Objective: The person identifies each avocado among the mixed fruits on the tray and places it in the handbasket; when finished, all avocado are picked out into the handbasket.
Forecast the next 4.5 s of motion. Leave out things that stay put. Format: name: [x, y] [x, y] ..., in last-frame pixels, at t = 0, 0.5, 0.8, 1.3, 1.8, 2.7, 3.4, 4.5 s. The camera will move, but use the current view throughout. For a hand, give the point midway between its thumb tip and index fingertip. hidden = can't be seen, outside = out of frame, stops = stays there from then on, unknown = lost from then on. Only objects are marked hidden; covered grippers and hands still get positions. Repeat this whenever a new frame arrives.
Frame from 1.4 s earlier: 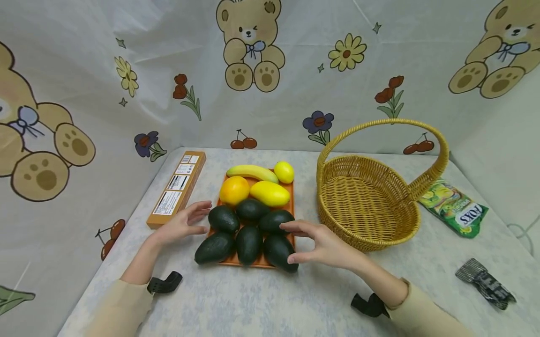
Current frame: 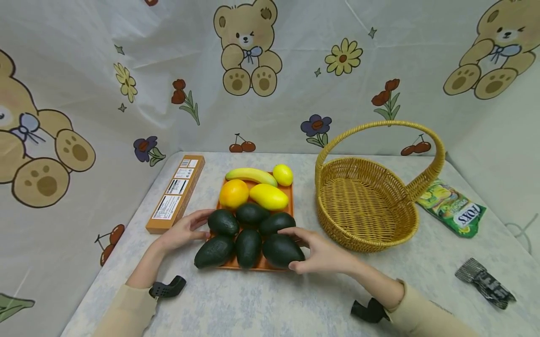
dark green avocado: [283, 251] [340, 204] [352, 205] [351, 215] [351, 222] stops
right hand: [288, 250] [345, 206] [358, 205] [356, 213] [353, 220] [351, 195] [295, 208] [282, 227]

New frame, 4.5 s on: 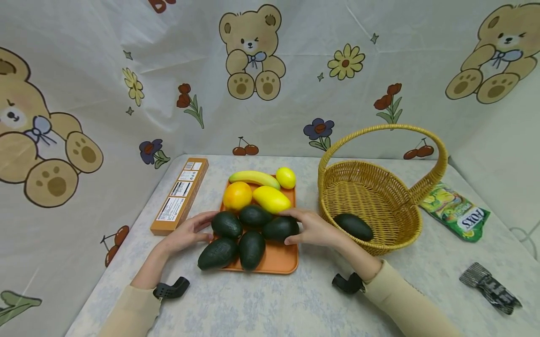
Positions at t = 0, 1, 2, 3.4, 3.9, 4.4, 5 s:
dark green avocado: [281, 228] [319, 203] [376, 205] [372, 220] stops
right hand: [285, 228] [326, 202] [381, 204] [375, 206] [352, 199] [289, 207] [260, 211]

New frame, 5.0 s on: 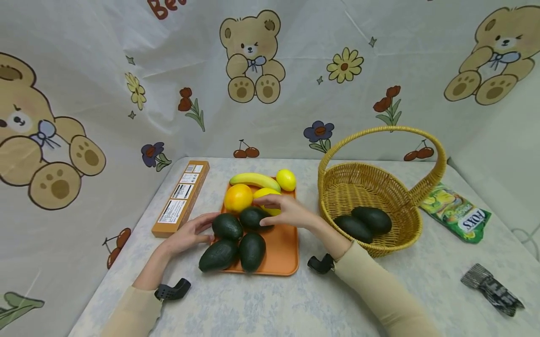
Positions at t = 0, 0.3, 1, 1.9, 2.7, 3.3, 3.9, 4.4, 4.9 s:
dark green avocado: [256, 219] [256, 218] [256, 219] [272, 196] [351, 192] [357, 186] [352, 176] [345, 190] [344, 195]
right hand: [261, 213] [257, 214] [255, 218] [272, 193] [350, 189] [358, 182] [352, 172] [344, 187] [343, 192]

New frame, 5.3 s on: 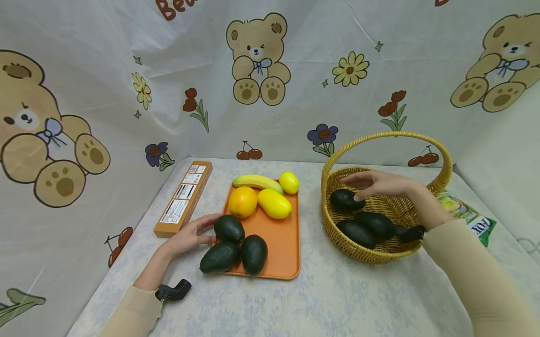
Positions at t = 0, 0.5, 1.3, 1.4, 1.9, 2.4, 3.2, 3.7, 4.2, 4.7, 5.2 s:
dark green avocado: [254, 255] [254, 255] [254, 255] [254, 255] [253, 255] [252, 255] [267, 229] [329, 200] [351, 199] [349, 205] [347, 207]
right hand: [353, 189] [341, 215] [257, 244] [256, 245] [256, 246] [254, 251] [273, 225] [336, 198] [361, 196] [357, 202] [352, 204]

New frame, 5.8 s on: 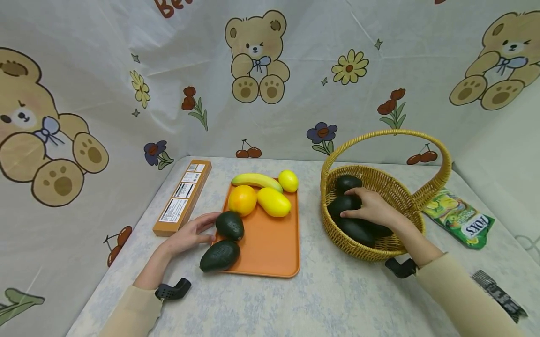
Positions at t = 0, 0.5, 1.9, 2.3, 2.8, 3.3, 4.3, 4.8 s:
dark green avocado: [220, 256] [220, 256] [220, 256] [219, 255] [219, 255] [236, 243] [348, 196] [375, 192]
right hand: [348, 204] [352, 185] [223, 244] [223, 253] [221, 255] [239, 240] [354, 191] [382, 189]

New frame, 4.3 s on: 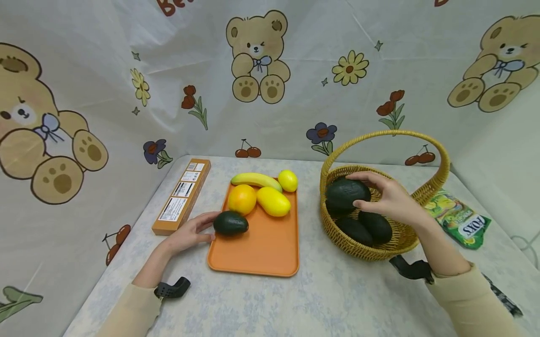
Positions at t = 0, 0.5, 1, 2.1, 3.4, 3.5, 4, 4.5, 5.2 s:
dark green avocado: [348, 196] [374, 192] [377, 195] [376, 202] stops
dark green avocado: [230, 224] [230, 224] [230, 224] [230, 224] [230, 224] [230, 224] [230, 224] [230, 226] [273, 194]
right hand: [355, 191] [381, 189] [381, 192] [386, 180] [236, 214] [233, 215] [229, 223] [230, 227] [274, 192]

